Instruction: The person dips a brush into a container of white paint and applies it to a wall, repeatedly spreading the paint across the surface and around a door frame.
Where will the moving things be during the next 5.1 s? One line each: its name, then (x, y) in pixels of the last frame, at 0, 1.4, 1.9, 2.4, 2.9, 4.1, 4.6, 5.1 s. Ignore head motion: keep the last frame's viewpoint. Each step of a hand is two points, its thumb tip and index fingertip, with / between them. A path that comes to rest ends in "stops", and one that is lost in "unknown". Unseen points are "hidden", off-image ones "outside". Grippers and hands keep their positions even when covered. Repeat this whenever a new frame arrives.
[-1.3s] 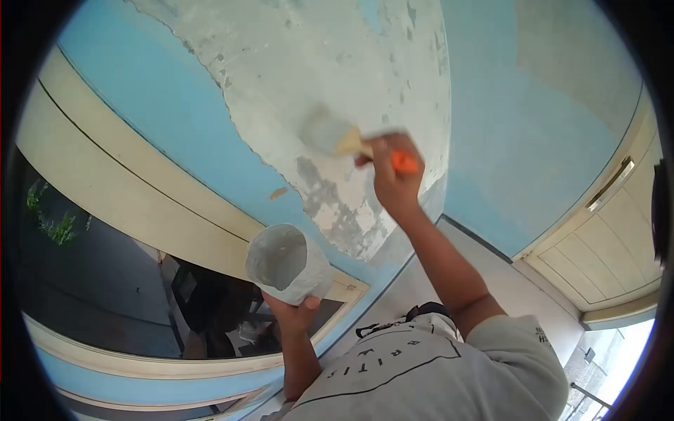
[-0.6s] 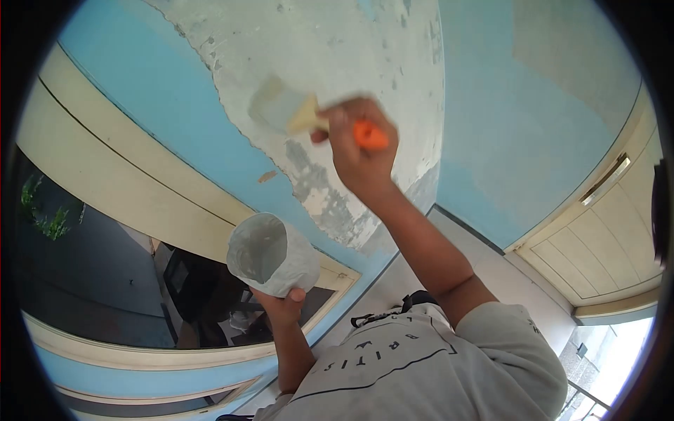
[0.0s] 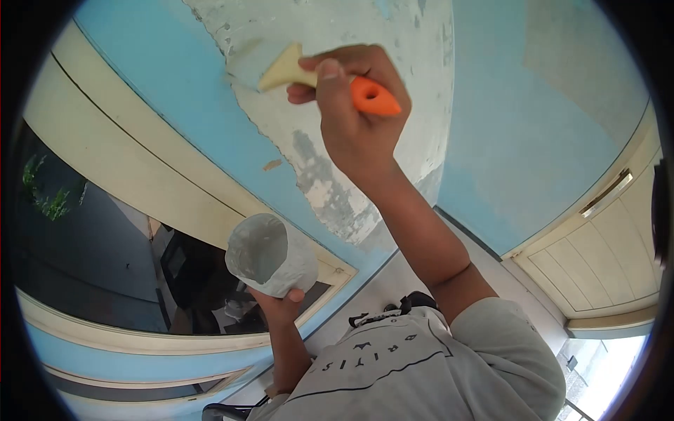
paintbrush with orange-tipped handle: (295, 73) (401, 73) (414, 227) (538, 178) (644, 208) (636, 193) (606, 110) outside
white plastic paint container: (271, 256) (297, 249) (348, 260) (482, 264) (546, 250) (572, 228) (557, 229) (469, 255)
left hand: (296, 296)/(255, 245) (325, 292)/(274, 239) (392, 293)/(315, 253) (516, 289)/(451, 257) (561, 276)/(530, 232) (587, 259)/(552, 204) (579, 257)/(531, 205) (510, 282)/(429, 247)
right hand: (327, 79)/(322, 85) (430, 74)/(420, 78) (417, 214)/(418, 220) (556, 171)/(542, 168) (654, 189)/(647, 189) (638, 200)/(637, 188) unknown

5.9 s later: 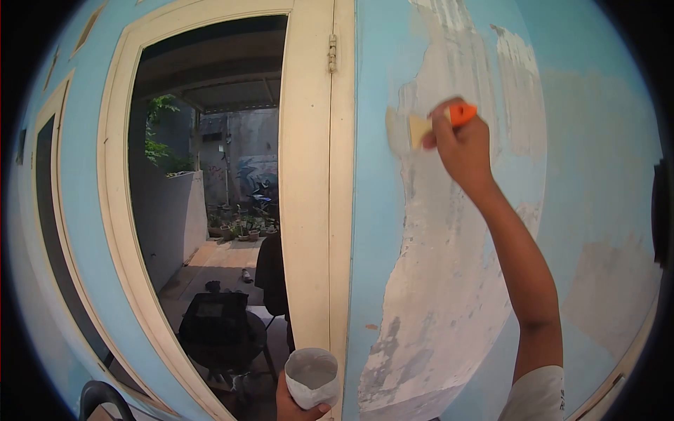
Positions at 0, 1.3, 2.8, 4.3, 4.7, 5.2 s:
paintbrush with orange-tipped handle: (424, 127) (398, 40) (402, 24) (416, 64) (417, 16) (421, 7)
white plastic paint container: (312, 378) (294, 376) (302, 385) (298, 386) (308, 377) (338, 356)
left hand: (326, 402)/(297, 366) (306, 401)/(281, 365) (315, 407)/(291, 374) (310, 413)/(287, 376) (323, 404)/(296, 371) (359, 379)/(322, 355)
right hand: (437, 111)/(434, 120) (411, 30)/(409, 33) (419, 4)/(417, 7) (425, 45)/(422, 49) outside/(422, 1) outside

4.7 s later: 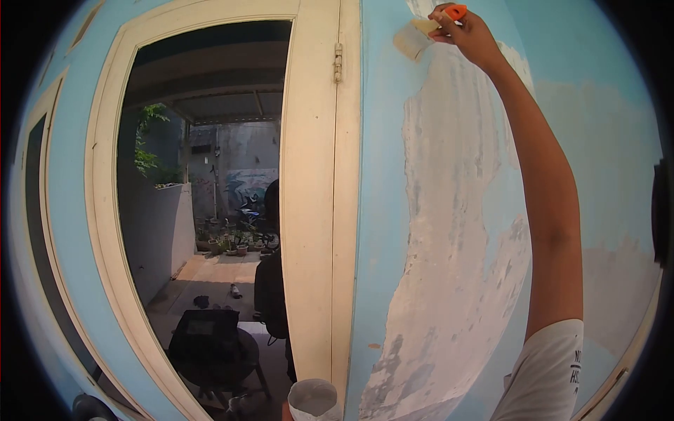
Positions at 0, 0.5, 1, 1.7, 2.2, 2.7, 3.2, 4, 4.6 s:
paintbrush with orange-tipped handle: (428, 27) (429, 19) (441, 61) (441, 12) (404, 77) (399, 17) (438, 112) (461, 326) (500, 360)
white plastic paint container: (314, 401) (342, 377) (349, 369) (343, 369) (342, 372) (340, 375) (331, 374) (339, 392) (426, 411)
left hand: outside/(299, 394) (366, 400)/(325, 376) (373, 393)/(335, 369) (366, 394)/(333, 371) (363, 396)/(333, 371) (363, 398)/(327, 374) (354, 397)/(317, 376) (354, 420)/(328, 389) outside/(406, 398)
right hand: (438, 10)/(432, 12) outside (453, 42)/(446, 45) outside (409, 64)/(403, 60) outside outside (496, 317)/(482, 318) (529, 346)/(515, 348)

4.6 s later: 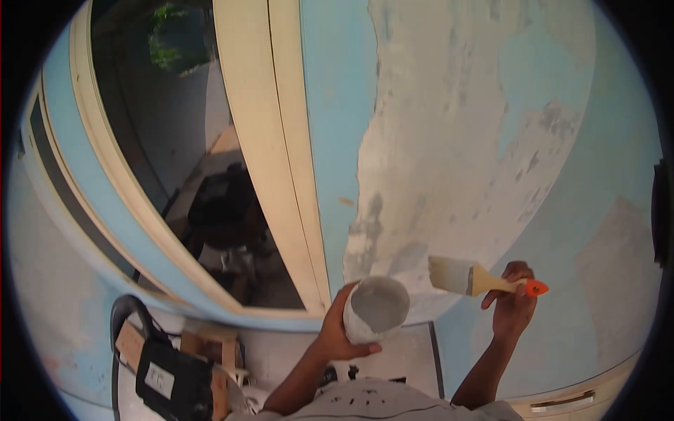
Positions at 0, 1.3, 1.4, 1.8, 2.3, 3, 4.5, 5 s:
paintbrush with orange-tipped handle: (484, 281) (525, 396) (532, 399) (529, 397) (540, 398) (552, 390) (582, 212) hidden
white plastic paint container: (376, 309) (492, 379) (491, 377) (496, 377) (499, 379) (515, 379) (397, 327) (304, 258)
left hand: (380, 348)/(359, 283) (493, 404)/(490, 358) (494, 404)/(489, 356) (492, 403)/(494, 357) (499, 407)/(499, 358) (511, 407)/(516, 356) (413, 354)/(381, 316) (315, 301)/(291, 262)
right hand: (525, 284)/(510, 275) outside outside outside outside (554, 412)/(557, 419) (610, 218)/(602, 209) unknown

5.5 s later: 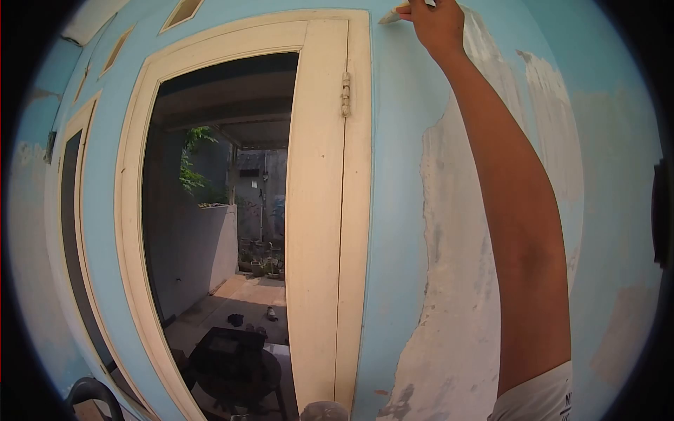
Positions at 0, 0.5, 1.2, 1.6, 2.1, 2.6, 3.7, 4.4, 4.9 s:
paintbrush with orange-tipped handle: (403, 12) (411, 22) (414, 22) (458, 27) (460, 57) (428, 87) (400, 66) (415, 85) (413, 152)
white plastic paint container: (324, 413) (326, 401) (325, 400) (324, 402) (329, 408) (322, 419) outside outside outside
left hand: outside/(311, 415) outside/(315, 402) outside/(312, 399) outside/(313, 400) outside/(318, 402) outside/(307, 410) outside outside outside
right hand: outside outside outside (476, 3)/(476, 15) (480, 33)/(472, 46) (442, 61)/(443, 71) (419, 54)/(414, 59) (423, 51)/(418, 59) (428, 121)/(425, 133)

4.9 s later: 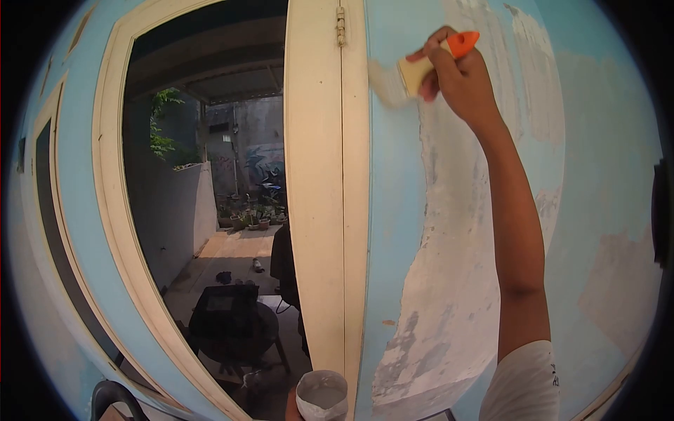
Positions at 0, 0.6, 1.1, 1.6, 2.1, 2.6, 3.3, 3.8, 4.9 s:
paintbrush with orange-tipped handle: (417, 72) (422, 205) (435, 402) (516, 413) (568, 394) hidden (580, 419) hidden hidden
white plastic paint container: (322, 396) (330, 408) outside outside outside outside outside outside outside
left hand: (339, 417)/(303, 386) outside/(316, 395) outside/(345, 406) outside outside unknown
right hand: (432, 45)/(428, 56) (442, 200)/(432, 201) (445, 392)/(444, 394) (532, 401)/(527, 403) (592, 380)/(580, 382) unknown

